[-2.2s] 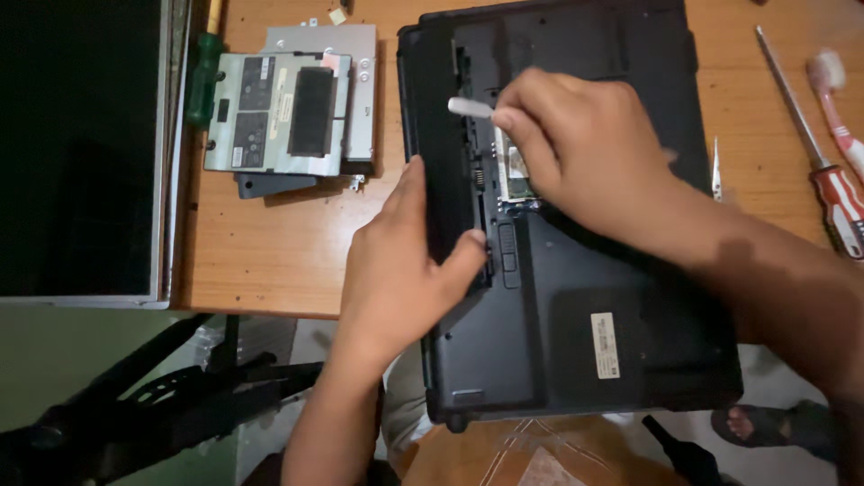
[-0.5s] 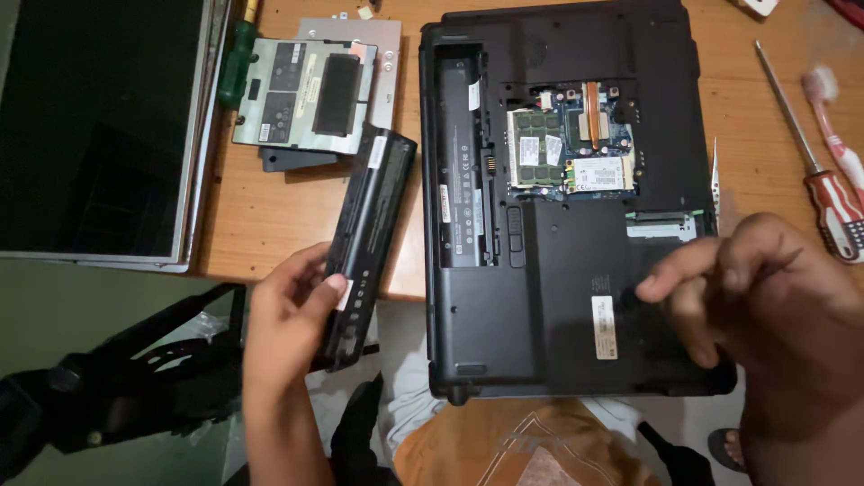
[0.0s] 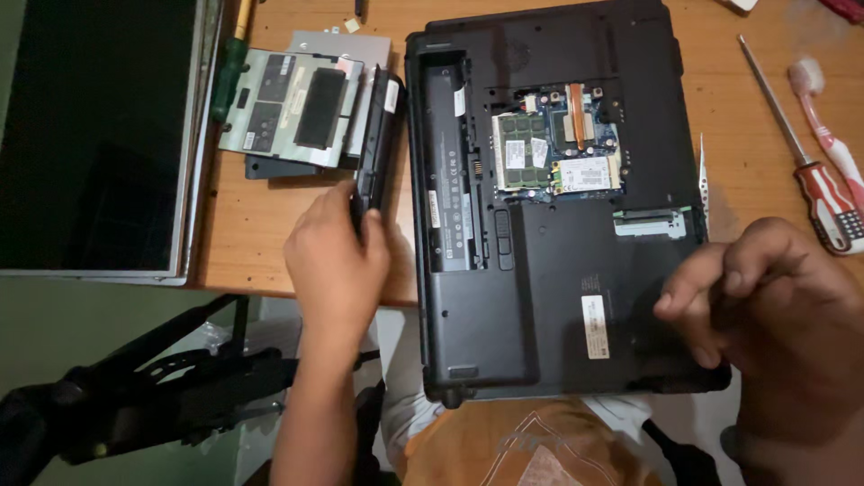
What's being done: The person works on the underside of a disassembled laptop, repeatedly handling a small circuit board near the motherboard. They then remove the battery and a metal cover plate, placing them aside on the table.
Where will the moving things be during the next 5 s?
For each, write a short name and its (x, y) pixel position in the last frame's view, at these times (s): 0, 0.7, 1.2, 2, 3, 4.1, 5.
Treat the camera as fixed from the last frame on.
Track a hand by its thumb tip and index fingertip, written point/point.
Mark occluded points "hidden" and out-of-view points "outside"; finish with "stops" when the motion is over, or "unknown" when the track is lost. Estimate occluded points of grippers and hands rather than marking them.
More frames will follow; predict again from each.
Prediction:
long black laptop battery: (377, 169) (388, 132) (385, 140) stops
thin metal pry tool: hidden (660, 279) (618, 302) (615, 300) (803, 270) (727, 192) (672, 187)
left hand: (370, 210)/(350, 186) (400, 174)/(375, 133) (488, 270)/(482, 235) (513, 295)/(482, 230) (511, 284)/(480, 277) outside (418, 330)/(415, 300)
right hand: (776, 273)/(745, 298) (615, 283)/(613, 272) (603, 312)/(584, 288) (599, 322)/(575, 292) (859, 278)/(843, 249) (728, 209)/(762, 180) (346, 147)/(327, 105)

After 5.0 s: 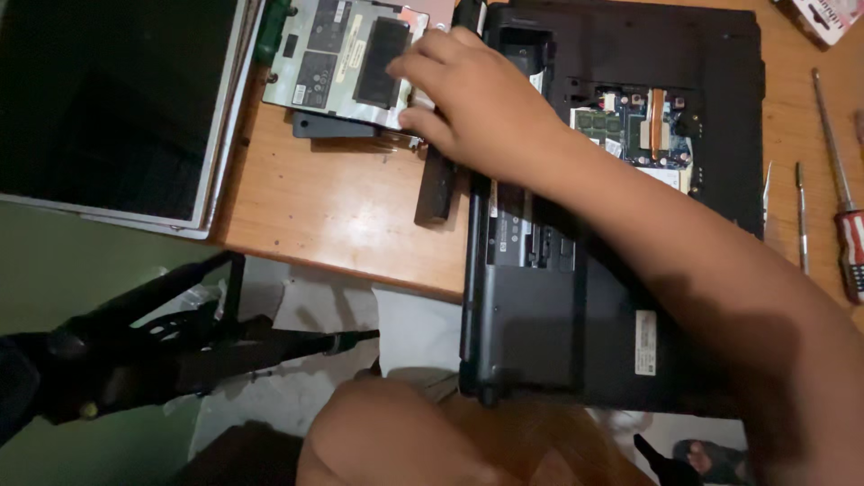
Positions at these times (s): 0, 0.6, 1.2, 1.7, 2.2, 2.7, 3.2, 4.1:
black vented cover plate with metal underside: (346, 59) (338, 59) (355, 37) (602, 62) (658, 150) (649, 145) (622, 159) (700, 120)
left hand: (480, 332)/(479, 298) (473, 320)/(475, 292) (498, 350)/(504, 320) (543, 392)/(555, 358) (536, 202)/(539, 166) (548, 201)/(551, 157) (538, 193)/(563, 157) (604, 196)/(568, 161)
right hand: (406, 117)/(394, 66) (420, 111)/(401, 80) (451, 75)/(444, 49) (750, 17)/(724, 27) (769, 101)/(751, 116) (747, 88)/(722, 110) (698, 112)/(699, 101) (808, 141)/(800, 149)

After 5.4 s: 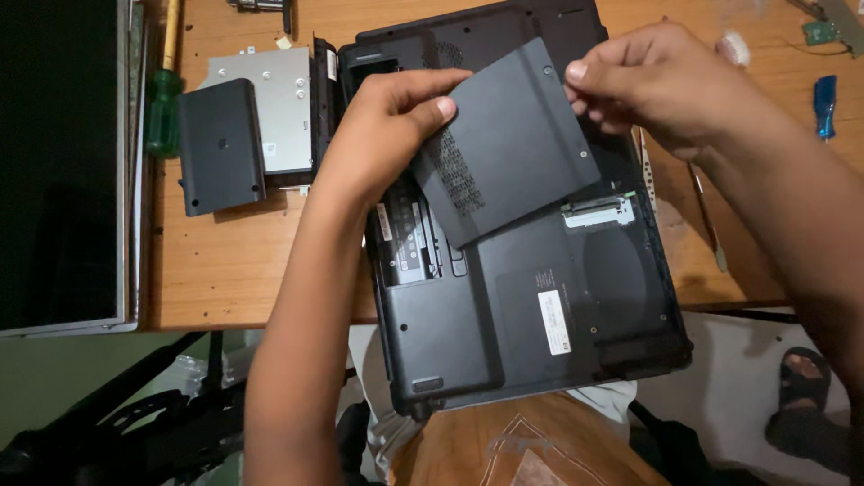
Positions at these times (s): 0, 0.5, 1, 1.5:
black vented cover plate with metal underside: (502, 143) (513, 128) (518, 121) (511, 132)
left hand: (452, 104)/(473, 81) (536, 162)/(495, 33) (541, 204)/(547, 68) (539, 200)/(535, 87)
right hand: (577, 75)/(572, 93) (583, 85)/(584, 104) (596, 70)/(592, 91) (651, 45)/(629, 65)

